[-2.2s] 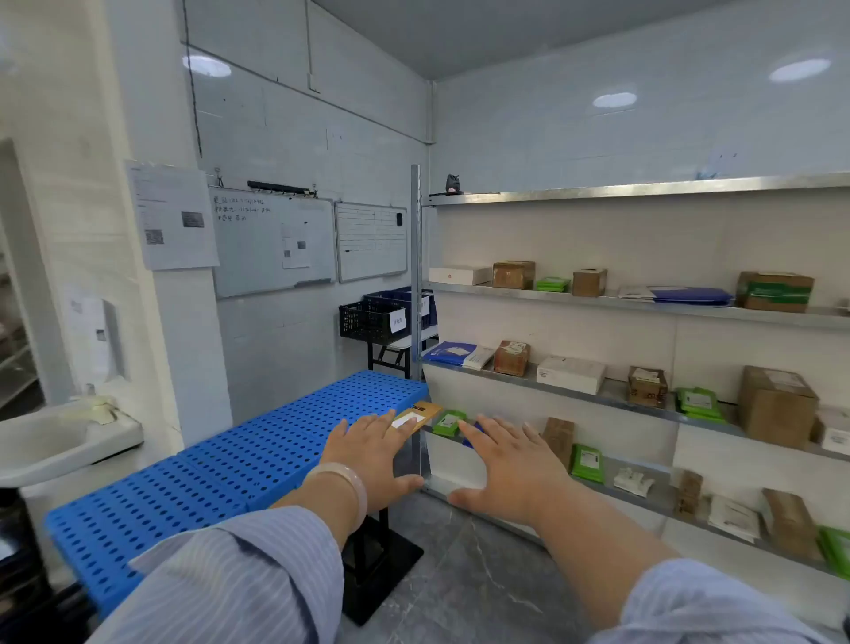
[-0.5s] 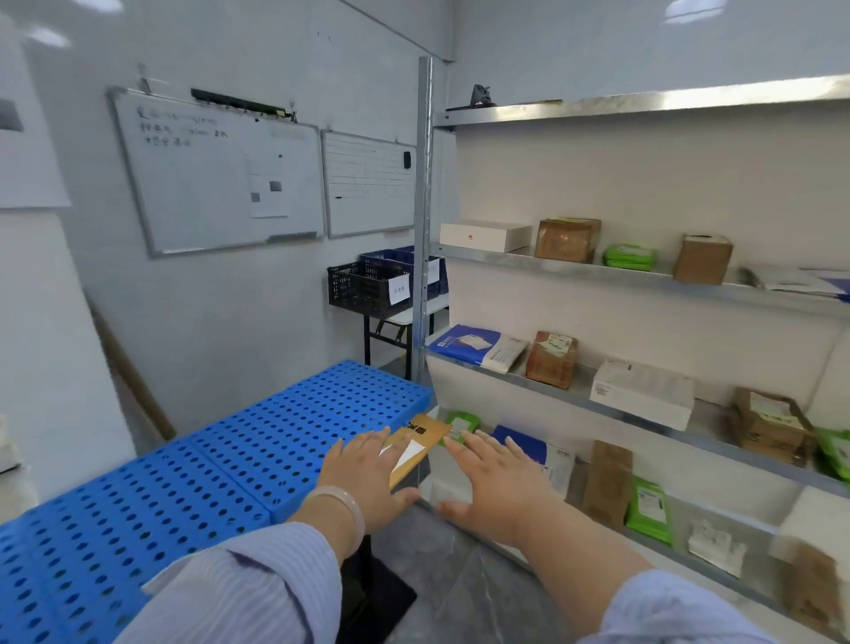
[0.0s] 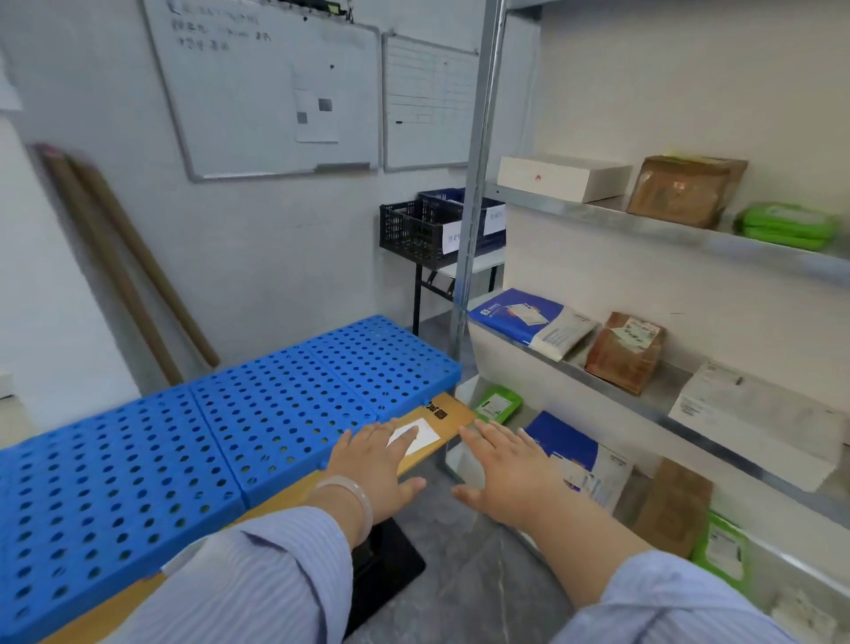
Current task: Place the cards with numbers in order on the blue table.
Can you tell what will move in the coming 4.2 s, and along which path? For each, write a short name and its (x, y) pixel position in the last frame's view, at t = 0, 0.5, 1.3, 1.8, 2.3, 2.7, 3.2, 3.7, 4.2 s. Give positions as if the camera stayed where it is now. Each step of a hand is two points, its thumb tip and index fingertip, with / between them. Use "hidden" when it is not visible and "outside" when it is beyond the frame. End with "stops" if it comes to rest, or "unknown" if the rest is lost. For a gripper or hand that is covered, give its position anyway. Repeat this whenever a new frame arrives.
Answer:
white card with number 1: (416, 437) (416, 437) (406, 438) (402, 446) (400, 451) (402, 418) (379, 368) (285, 407) (48, 515)
left hand: (424, 472)/(415, 418) (413, 424)/(403, 392) (417, 444)/(393, 432) (406, 460)/(404, 468) (406, 462)/(396, 464) (402, 433)/(393, 430) (370, 384)/(368, 383) (275, 420)/(263, 425) (9, 538)/(10, 546)
right hand: (451, 480)/(460, 416) (431, 417)/(434, 381) (427, 424)/(405, 412) (425, 440)/(413, 429) (428, 447)/(417, 446) (412, 411)/(415, 417) (391, 359)/(393, 365) (299, 397)/(305, 401) (78, 499)/(96, 501)

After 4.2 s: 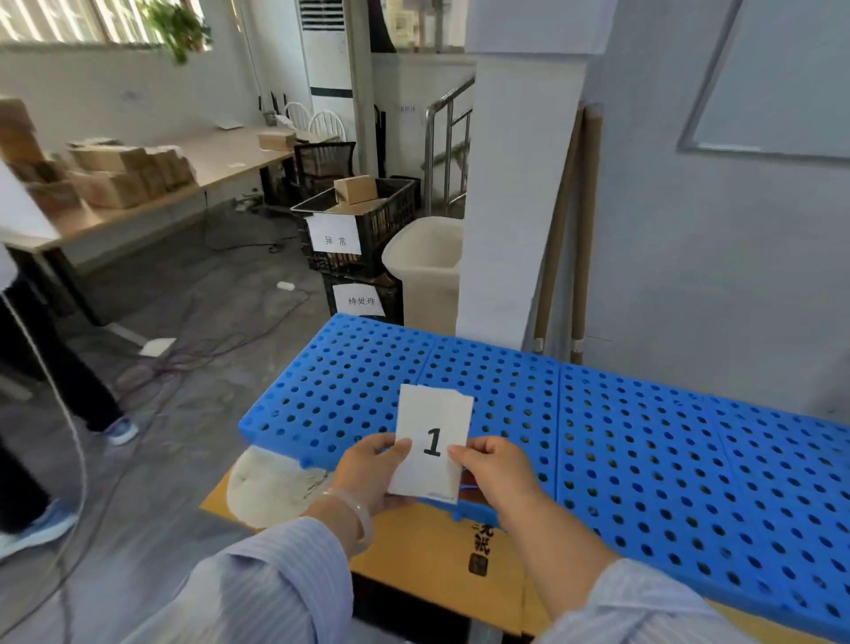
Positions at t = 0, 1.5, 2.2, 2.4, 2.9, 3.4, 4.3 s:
white card with number 1: (432, 442) (329, 435) stops
white card with number 2: hidden (295, 391) (315, 390) (337, 390) (427, 416) (486, 464) (479, 493)
white card with number 3: hidden hidden hidden hidden hidden (443, 428) (474, 441)
left hand: (408, 440)/(405, 440) (287, 393)/(286, 396) (306, 390)/(308, 394) (330, 391)/(330, 392) (414, 412)/(414, 417) (430, 427)/(431, 430) (460, 435)/(460, 441)
right hand: (452, 446)/(460, 454) (342, 424)/(356, 428) (352, 424)/(352, 428) (356, 394)/(360, 409) (444, 426)/(446, 436) (499, 476)/(504, 482) (506, 430)/(516, 429)

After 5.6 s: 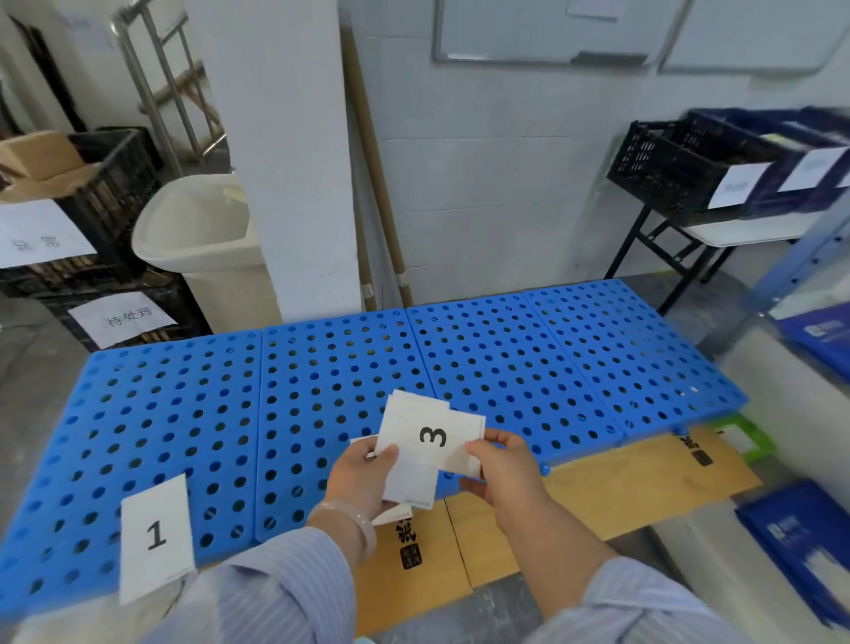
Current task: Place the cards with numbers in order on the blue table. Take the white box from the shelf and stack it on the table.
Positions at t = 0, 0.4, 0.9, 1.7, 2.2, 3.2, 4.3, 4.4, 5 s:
white card with number 3: (433, 437) (516, 442) (549, 428) (557, 420) stops
white card with number 4: (413, 483) (472, 473) (472, 453) (500, 434) (600, 411) (646, 416) hidden hidden hidden
left hand: (391, 448)/(391, 441) (471, 435)/(468, 434) (485, 440)/(478, 441) (511, 422)/(505, 423) (623, 393)/(616, 395) (685, 388)/(656, 373) outside outside outside
right hand: (468, 444)/(479, 435) (547, 427)/(555, 426) (575, 445)/(581, 451) (600, 439)/(600, 437) (666, 405)/(665, 403) (713, 379)/(708, 364) outside outside outside

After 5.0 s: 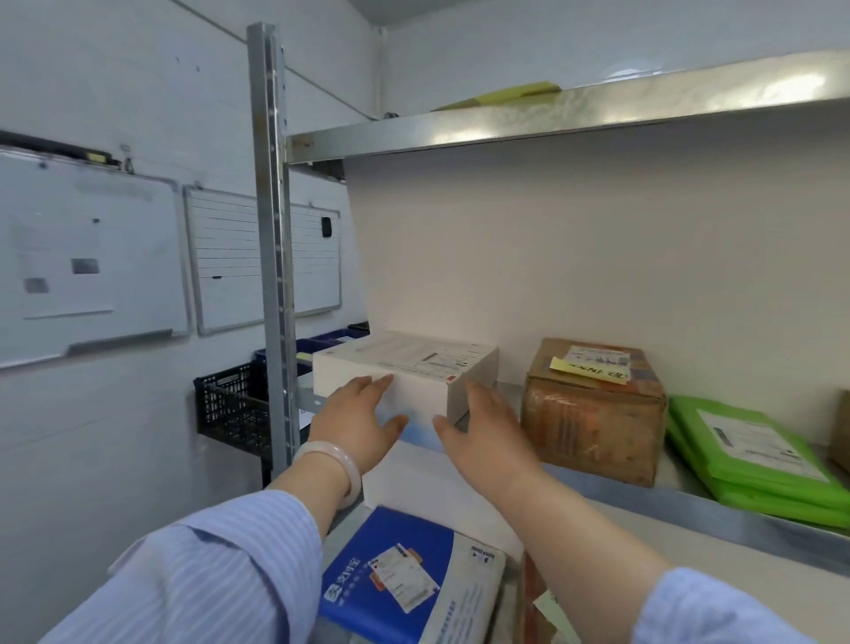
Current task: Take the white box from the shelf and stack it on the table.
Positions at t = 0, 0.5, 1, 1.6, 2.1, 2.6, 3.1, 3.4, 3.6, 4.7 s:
white Huawei box: (408, 373) (410, 372) (399, 375) (260, 480) outside outside outside outside outside outside
left hand: (403, 410)/(386, 369) (365, 345)/(347, 332) (341, 357)/(324, 346) (184, 523)/(150, 484) outside outside outside outside outside outside
right hand: (436, 412)/(460, 375) (430, 366)/(453, 367) (445, 382)/(449, 358) (324, 490)/(350, 416) outside/(88, 615) outside outside outside outside outside/(180, 630)

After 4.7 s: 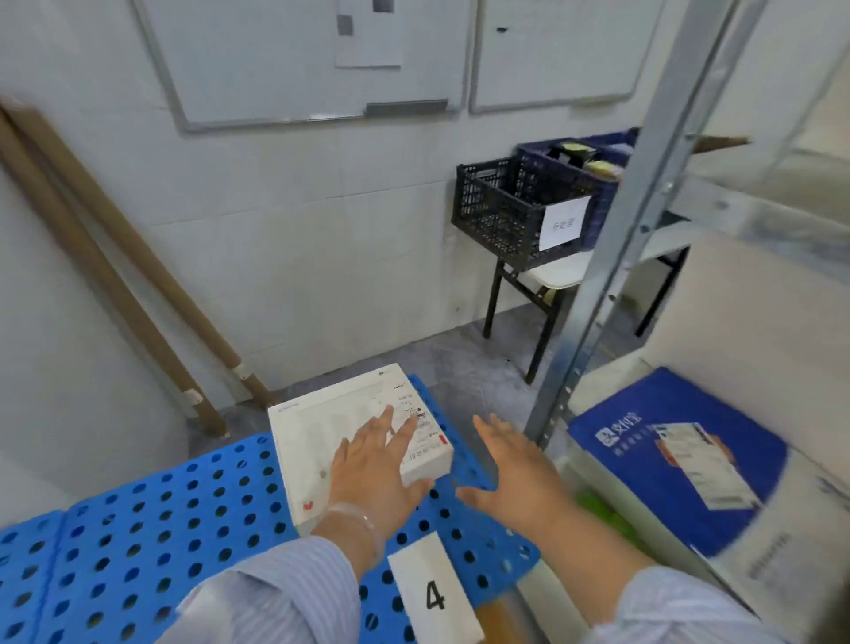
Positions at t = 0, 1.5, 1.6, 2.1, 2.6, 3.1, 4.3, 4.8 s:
white Huawei box: hidden outside outside outside outside hidden (376, 511) (357, 410)

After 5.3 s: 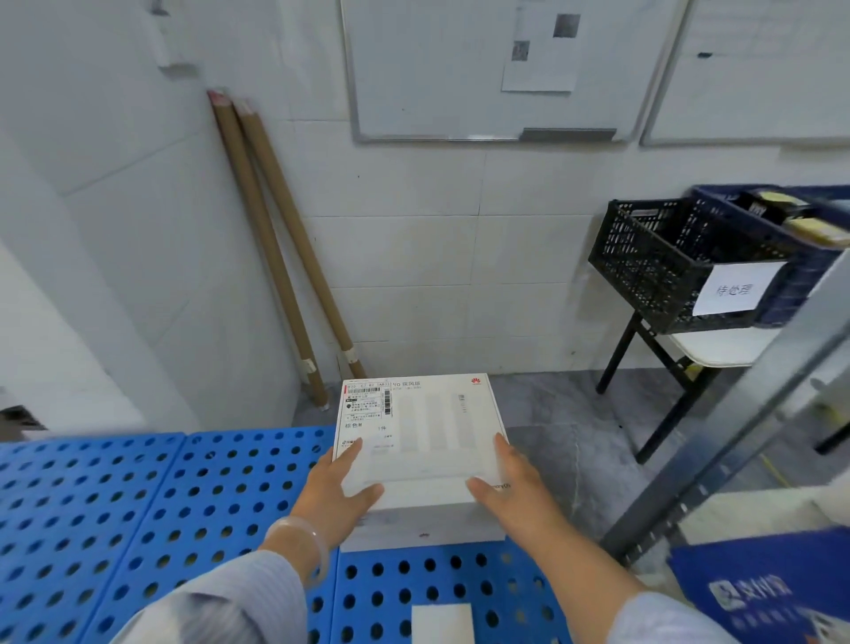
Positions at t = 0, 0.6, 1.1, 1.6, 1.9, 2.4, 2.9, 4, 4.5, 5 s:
white Huawei box: (421, 438) (394, 462) (394, 462) hidden hidden hidden hidden hidden hidden hidden
left hand: (378, 484)/(356, 436) (482, 515)/(480, 411) unknown
right hand: (469, 476)/(497, 428) (505, 546)/(570, 444) unknown

